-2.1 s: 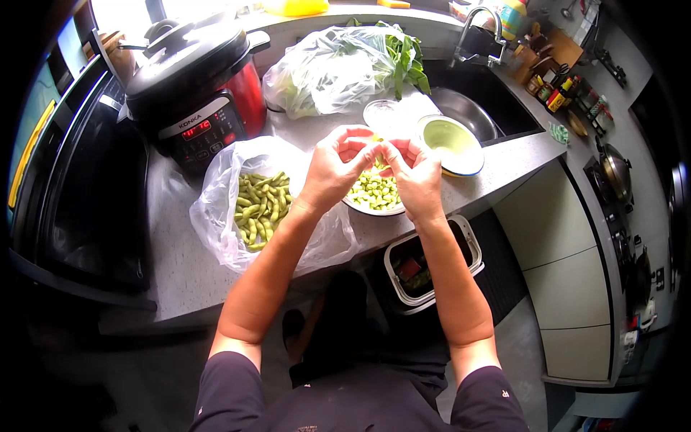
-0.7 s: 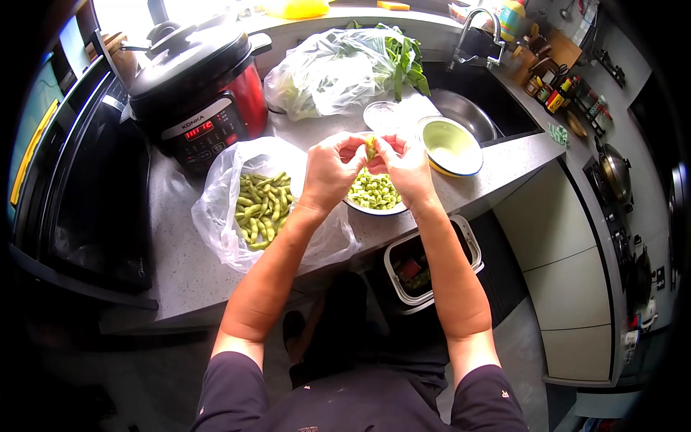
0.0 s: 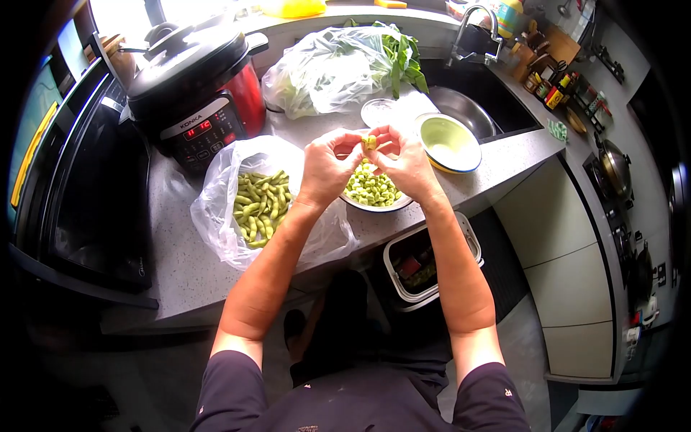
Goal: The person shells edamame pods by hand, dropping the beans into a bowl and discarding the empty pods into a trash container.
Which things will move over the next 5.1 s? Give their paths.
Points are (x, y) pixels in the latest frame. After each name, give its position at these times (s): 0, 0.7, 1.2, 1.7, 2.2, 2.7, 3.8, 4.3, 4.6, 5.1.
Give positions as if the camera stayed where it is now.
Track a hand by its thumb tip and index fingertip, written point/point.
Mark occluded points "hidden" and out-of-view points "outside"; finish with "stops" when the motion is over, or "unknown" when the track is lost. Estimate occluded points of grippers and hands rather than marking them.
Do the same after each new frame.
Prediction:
green edamame pod: (369, 144) (374, 146) (379, 151) (399, 143) hidden hidden hidden hidden hidden hidden
left hand: (365, 148)/(366, 141) (371, 149)/(371, 141) (374, 153)/(376, 144) (369, 139)/(364, 116) (266, 178)/(267, 177) (264, 199)/(258, 190) (360, 162)/(368, 165) (364, 152)/(370, 156) (369, 155)/(371, 156) (362, 155)/(362, 147)
right hand: (365, 149)/(368, 140) (371, 147)/(371, 139) (378, 144)/(375, 135) (403, 148)/(403, 141) (456, 241)/(453, 227) (444, 243)/(439, 230) (381, 149)/(383, 146) (382, 140)/(380, 134) (389, 137)/(385, 136) (382, 137)/(377, 139)

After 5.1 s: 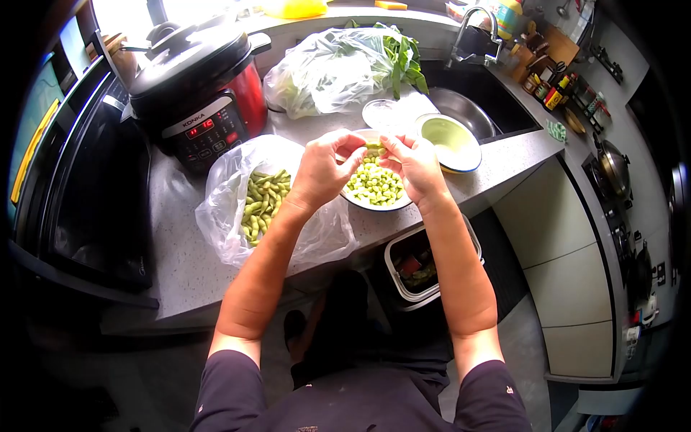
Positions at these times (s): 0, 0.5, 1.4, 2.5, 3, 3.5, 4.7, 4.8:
green edamame pod: (374, 149) (377, 150) (384, 138) (377, 142) (383, 143) (381, 144) (400, 136) (405, 137)
left hand: (364, 154)/(364, 146) (370, 158)/(369, 153) (371, 152)/(378, 157) (372, 151)/(376, 144) (371, 147)/(376, 140) (369, 148)/(378, 142) (366, 136)/(366, 140) (363, 133)/(367, 135)
right hand: (384, 136)/(379, 138) (384, 136)/(381, 137) (379, 154)/(376, 147) (375, 157)/(375, 154) (377, 154)/(374, 140) (380, 151)/(377, 142) (407, 137)/(403, 127) (413, 138)/(409, 127)

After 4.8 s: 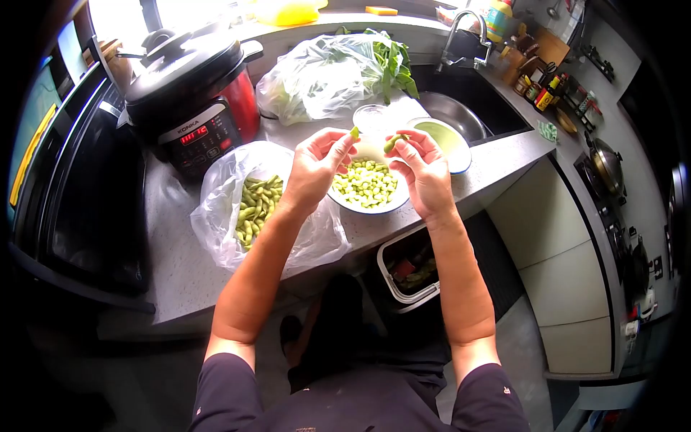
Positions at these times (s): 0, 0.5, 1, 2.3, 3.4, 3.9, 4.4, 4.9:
green edamame pod: (394, 141) (444, 150) (413, 158) (370, 144) (356, 140) (360, 150) stops
left hand: (353, 139)/(356, 140) (429, 232)/(423, 226) (399, 158)/(406, 159) (369, 154)/(373, 153) (355, 145)/(359, 148) (352, 141)/(361, 145) (351, 144)/(357, 150) (349, 142)/(353, 149)
right hand: (401, 142)/(397, 131) (453, 153)/(447, 140) (425, 158)/(419, 146) (378, 146)/(369, 142) (358, 139)/(356, 142) stops

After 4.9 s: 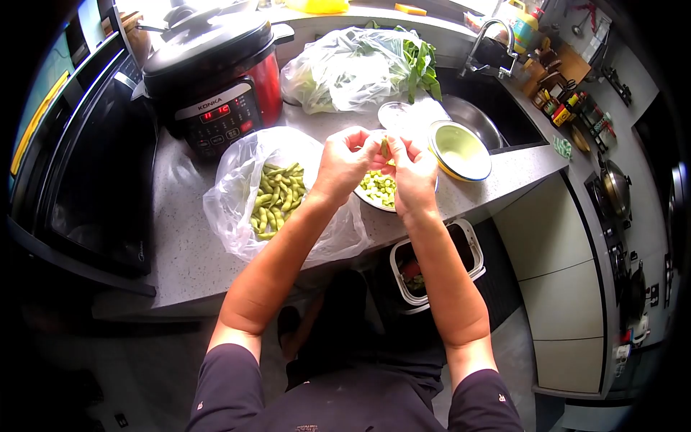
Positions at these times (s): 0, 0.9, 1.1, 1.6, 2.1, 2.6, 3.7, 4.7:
left hand: (379, 137)/(381, 145) (381, 136)/(387, 142) (382, 138)/(389, 143) (382, 150)/(384, 146) (385, 152)/(384, 144) (385, 141)/(384, 142) (373, 143)/(376, 142) (398, 148)/(398, 147)
right hand: (390, 137)/(385, 135) (390, 140)/(384, 137) (392, 141)/(387, 138) (389, 146)/(386, 141) (395, 148)/(392, 144) (388, 152)/(388, 146) (391, 158)/(392, 150) (405, 147)/(402, 142)

